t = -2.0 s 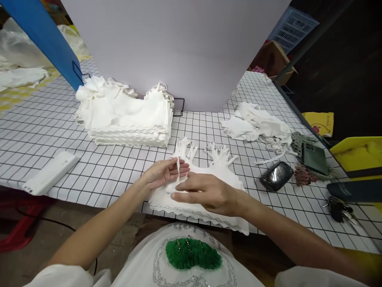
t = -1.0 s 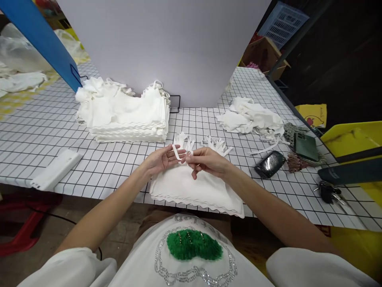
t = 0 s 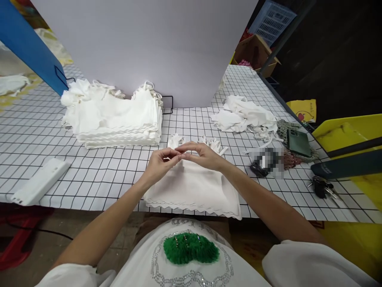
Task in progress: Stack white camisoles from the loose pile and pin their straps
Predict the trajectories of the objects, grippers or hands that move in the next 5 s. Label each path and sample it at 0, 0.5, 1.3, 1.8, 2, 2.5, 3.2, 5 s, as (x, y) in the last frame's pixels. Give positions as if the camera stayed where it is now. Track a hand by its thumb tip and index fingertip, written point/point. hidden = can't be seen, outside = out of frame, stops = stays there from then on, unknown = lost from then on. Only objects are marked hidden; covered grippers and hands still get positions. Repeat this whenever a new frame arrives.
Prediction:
left hand: (184, 157)/(183, 158) (182, 171)/(179, 167) (182, 170)/(180, 171) (181, 170)/(179, 171) (180, 170)/(179, 172) (181, 170)/(179, 172) (180, 170)/(177, 171) (212, 149)/(206, 150)
right hand: (181, 156)/(176, 153) (187, 159)/(188, 162) (184, 164)/(187, 170) (183, 163)/(187, 169) (183, 165)/(187, 171) (184, 164)/(188, 169) (178, 163)/(180, 167) unknown

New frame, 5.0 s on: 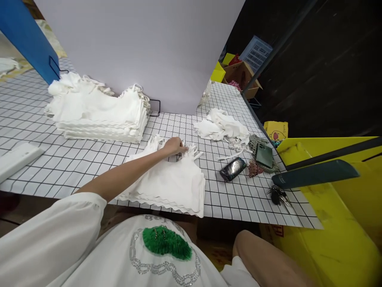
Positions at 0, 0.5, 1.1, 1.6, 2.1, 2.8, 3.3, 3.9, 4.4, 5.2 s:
left hand: (189, 151)/(183, 151) (190, 147)/(187, 145) (202, 148)/(196, 152) (201, 161)/(195, 166) (193, 140)/(195, 146) (193, 153)/(190, 155) (184, 173)/(182, 172) stops

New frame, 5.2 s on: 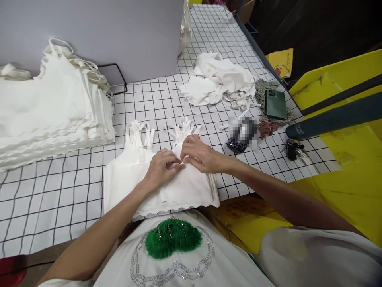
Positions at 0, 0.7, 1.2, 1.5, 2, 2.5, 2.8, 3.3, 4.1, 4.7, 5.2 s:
white camisole: (202, 89) (202, 89) (202, 89) (202, 89) (197, 86) (237, 39) hidden hidden hidden hidden hidden
left hand: (184, 165)/(181, 167) (182, 165)/(178, 166) (176, 167)/(176, 153) (150, 196)/(144, 175) unknown
right hand: (186, 157)/(184, 162) (175, 105)/(180, 116) (183, 120)/(176, 117) (190, 198)/(186, 169) (203, 84)/(206, 77) outside unknown

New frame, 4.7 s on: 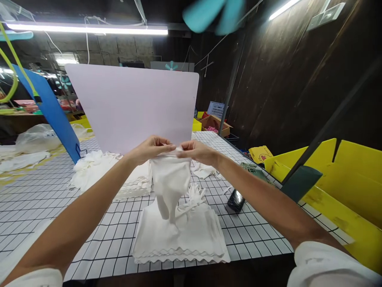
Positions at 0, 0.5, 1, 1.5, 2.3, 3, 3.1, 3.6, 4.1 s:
white camisole: (171, 180) (183, 168) (182, 172) (165, 176) (181, 167) (180, 200) (179, 203) (180, 220) (179, 222)
left hand: (177, 148)/(173, 154) (149, 148)/(149, 153) (167, 142)/(162, 147) (172, 159)/(167, 158) unknown
right hand: (178, 153)/(178, 154) (204, 136)/(207, 139) (194, 147)/(193, 148) (174, 155)/(174, 154) (208, 146)/(213, 144) (211, 196)/(214, 198) (211, 205)/(214, 208) (219, 237)/(218, 241) (212, 236)/(211, 239)

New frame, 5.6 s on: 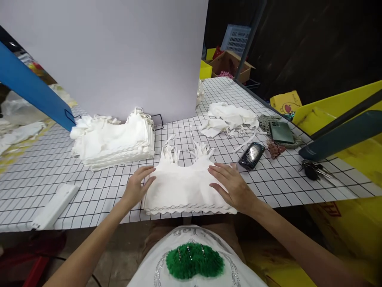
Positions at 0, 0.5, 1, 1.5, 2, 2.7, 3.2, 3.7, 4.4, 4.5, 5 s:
white camisole: (186, 185) (187, 186) (187, 187) (186, 188) (178, 178) (187, 190) (186, 202) (179, 202) (172, 196) (171, 194) (166, 190)
left hand: (155, 178)/(158, 171) (164, 153)/(163, 156) (165, 153)/(164, 154) (169, 139)/(168, 137) (173, 133)/(170, 132) (172, 139)/(170, 140) (169, 166)/(173, 178) (162, 164)/(163, 167) (147, 147)/(149, 151) (144, 149)/(146, 154) (152, 160)/(155, 160)
right hand: (212, 185)/(206, 173) (175, 149)/(173, 152) (173, 154)/(171, 156) (177, 150)/(175, 153) (179, 146)/(179, 149) (173, 130)/(176, 130) (172, 183)/(176, 177) (170, 223)/(175, 214) (162, 165)/(169, 162) (159, 162)/(166, 159) (148, 155)/(155, 155)

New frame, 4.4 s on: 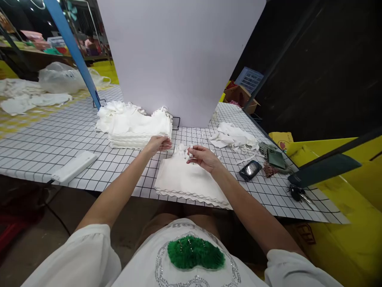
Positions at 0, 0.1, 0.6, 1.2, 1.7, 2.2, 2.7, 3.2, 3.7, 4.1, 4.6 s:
white camisole: (188, 178) (186, 176) (181, 173) (194, 173) (195, 176) stops
left hand: (170, 137)/(170, 141) (167, 138)/(167, 142) (176, 146)/(176, 148) (183, 153)/(183, 156) (182, 168)/(180, 165) (183, 168)/(182, 168) stops
right hand: (188, 150)/(190, 151) (184, 148)/(187, 149) (174, 142)/(177, 144) (184, 151)/(183, 154) (189, 155)/(189, 156) (186, 158)/(186, 160) (185, 161)/(185, 164) (184, 161)/(185, 165) (184, 161)/(185, 165) (185, 162)/(185, 166) (187, 163)/(190, 169)

